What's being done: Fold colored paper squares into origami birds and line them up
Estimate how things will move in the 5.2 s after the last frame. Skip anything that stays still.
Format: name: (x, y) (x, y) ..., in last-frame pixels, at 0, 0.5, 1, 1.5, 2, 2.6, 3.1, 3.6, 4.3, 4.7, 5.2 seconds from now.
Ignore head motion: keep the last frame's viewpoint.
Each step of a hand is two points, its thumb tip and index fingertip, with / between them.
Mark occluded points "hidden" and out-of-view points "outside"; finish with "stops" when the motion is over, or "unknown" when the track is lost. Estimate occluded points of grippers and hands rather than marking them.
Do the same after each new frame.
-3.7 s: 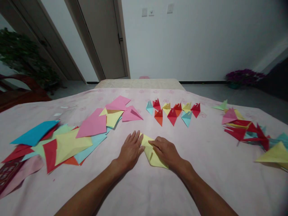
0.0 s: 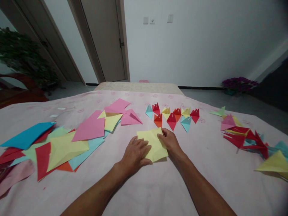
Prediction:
creased yellow paper square: (153, 145) (153, 147) (152, 148) (151, 149) (150, 149) (148, 148) (150, 143) stops
left hand: (152, 164)/(152, 148) (150, 158)/(148, 141) (143, 149)/(144, 138) (140, 143)/(140, 132) (141, 143)/(143, 134) (136, 138)/(141, 134) (137, 141)/(141, 134) (139, 136)/(141, 134) (141, 133)/(140, 134) stops
right hand: (159, 135)/(157, 132) (157, 139)/(156, 138) (159, 140)/(151, 135) (161, 142)/(149, 137) (161, 144)/(151, 140) (156, 158)/(148, 146) (151, 153)/(149, 154) (156, 150)/(159, 155) (155, 152)/(161, 159) (157, 146)/(157, 140) (152, 146)/(150, 130)

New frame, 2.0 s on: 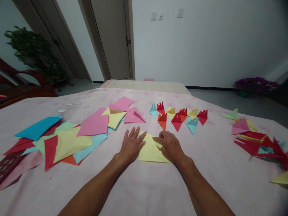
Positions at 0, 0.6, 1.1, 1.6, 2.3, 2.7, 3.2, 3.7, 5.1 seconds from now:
creased yellow paper square: (153, 149) (150, 148) (153, 143) (154, 143) (155, 144) (156, 145) (154, 144) (155, 146) (154, 148)
left hand: (143, 142)/(146, 133) (139, 137)/(144, 133) (140, 140)/(144, 133) (142, 135)/(144, 133) (144, 132)/(143, 133) (144, 133)/(143, 133) (145, 134)/(143, 133) (145, 134)/(143, 133) (151, 149)/(150, 135)
right hand: (164, 145)/(154, 139) (158, 158)/(150, 146) (153, 153)/(151, 154) (159, 150)/(161, 155) (158, 152)/(164, 160) (160, 147)/(160, 140) (155, 146)/(154, 129) (159, 146)/(153, 136) (159, 147)/(153, 143)

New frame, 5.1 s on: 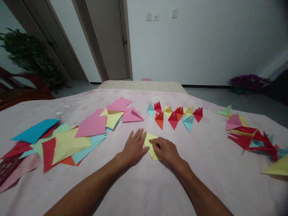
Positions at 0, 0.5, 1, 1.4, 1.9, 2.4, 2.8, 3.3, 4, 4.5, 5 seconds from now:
creased yellow paper square: (152, 146) (153, 148) (157, 147) (157, 148) (154, 140) (152, 142) (153, 148) (154, 146) (153, 141) (150, 141) (147, 140)
left hand: (149, 147)/(148, 133) (155, 162)/(151, 134) (155, 168)/(161, 154) (151, 140)/(153, 135) (144, 135)/(145, 137) (144, 143)/(145, 136) (149, 158)/(146, 138) (150, 151)/(148, 136) (143, 137)/(139, 126) (141, 138)/(139, 129) (139, 137)/(139, 136)
right hand: (156, 145)/(150, 141) (156, 142)/(153, 139) (163, 142)/(159, 138) (165, 142)/(160, 138) (165, 138)/(167, 126) (160, 139)/(162, 127) (160, 140)/(158, 130) (160, 139)/(154, 133) (162, 131)/(161, 127) (159, 137)/(159, 128) (157, 134)/(156, 134)

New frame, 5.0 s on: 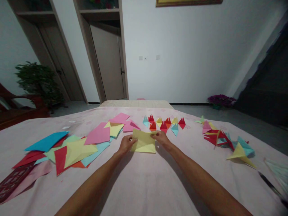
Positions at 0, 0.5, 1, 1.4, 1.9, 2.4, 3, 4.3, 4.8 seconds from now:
creased yellow paper square: (144, 141) (144, 150) (144, 152) (144, 149) (144, 145) (145, 146) (145, 146) (141, 146) (144, 147)
left hand: (138, 139)/(137, 139) (135, 152)/(139, 147) (136, 156)/(143, 149) (134, 153)/(138, 150) (134, 147)/(133, 148) (133, 148)/(131, 148) (145, 165)/(150, 153) (128, 139)/(127, 135) (140, 151)/(142, 145)
right hand: (151, 135)/(150, 135) (158, 154)/(150, 141) (157, 156)/(148, 150) (156, 156)/(150, 152) (155, 148)/(156, 154) (156, 150)/(158, 152) (156, 150)/(159, 153) (149, 139)/(150, 138) unknown

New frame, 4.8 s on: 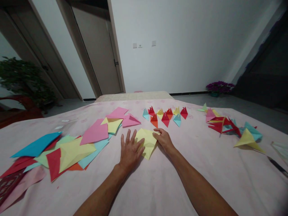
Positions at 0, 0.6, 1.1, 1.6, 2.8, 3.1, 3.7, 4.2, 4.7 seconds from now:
creased yellow paper square: (147, 142) (145, 141) (145, 140) (145, 139) (144, 139) (145, 138) (140, 142) (144, 138) (143, 140)
left hand: (142, 147)/(145, 140) (135, 142)/(136, 135) (131, 141)/(129, 134) (130, 143)/(128, 133) (132, 138)/(126, 130) (133, 137)/(126, 129) (136, 138)/(134, 135) (136, 139)/(133, 134) (139, 138)/(132, 131)

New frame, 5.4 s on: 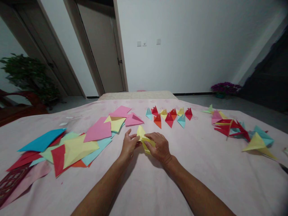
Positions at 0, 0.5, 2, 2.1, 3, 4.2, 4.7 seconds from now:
creased yellow paper square: (144, 139) (144, 140) (138, 132) (139, 133) (143, 137) (148, 135) (146, 135)
right hand: (145, 142)/(145, 137) (145, 140)/(145, 139) (147, 135)/(149, 138) (148, 135)/(150, 137) (147, 137)/(147, 137) (152, 133)/(152, 131) (149, 136)/(150, 134)

